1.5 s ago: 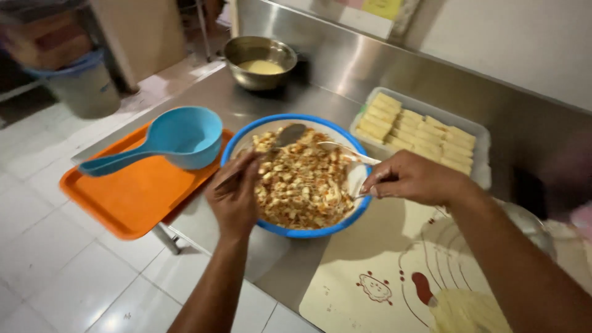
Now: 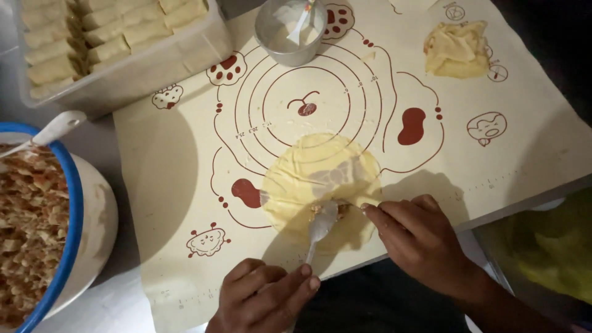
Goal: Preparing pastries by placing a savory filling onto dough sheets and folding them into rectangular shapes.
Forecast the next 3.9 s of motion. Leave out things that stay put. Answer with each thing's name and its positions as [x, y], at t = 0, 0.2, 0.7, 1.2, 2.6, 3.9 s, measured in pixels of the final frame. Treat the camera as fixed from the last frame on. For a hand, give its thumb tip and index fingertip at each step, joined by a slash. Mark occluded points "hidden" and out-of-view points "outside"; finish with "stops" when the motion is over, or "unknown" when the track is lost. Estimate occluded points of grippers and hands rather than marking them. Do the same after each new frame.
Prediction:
metal spoon: [318, 232] [322, 236] [328, 232] [328, 232] [327, 250] [296, 210]
metal spoon: [352, 205] [353, 204] [355, 205] [356, 204] [377, 211] [354, 220]
left hand: [305, 283]/[316, 280] [316, 277]/[318, 284] [319, 275]/[325, 280] [320, 275]/[326, 280] [311, 295]/[323, 286] [272, 240]/[274, 230]
right hand: [381, 215]/[367, 208] [385, 212]/[368, 207] [384, 212]/[369, 205] [385, 212]/[371, 205] [420, 214]/[405, 205] [389, 228]/[378, 223]

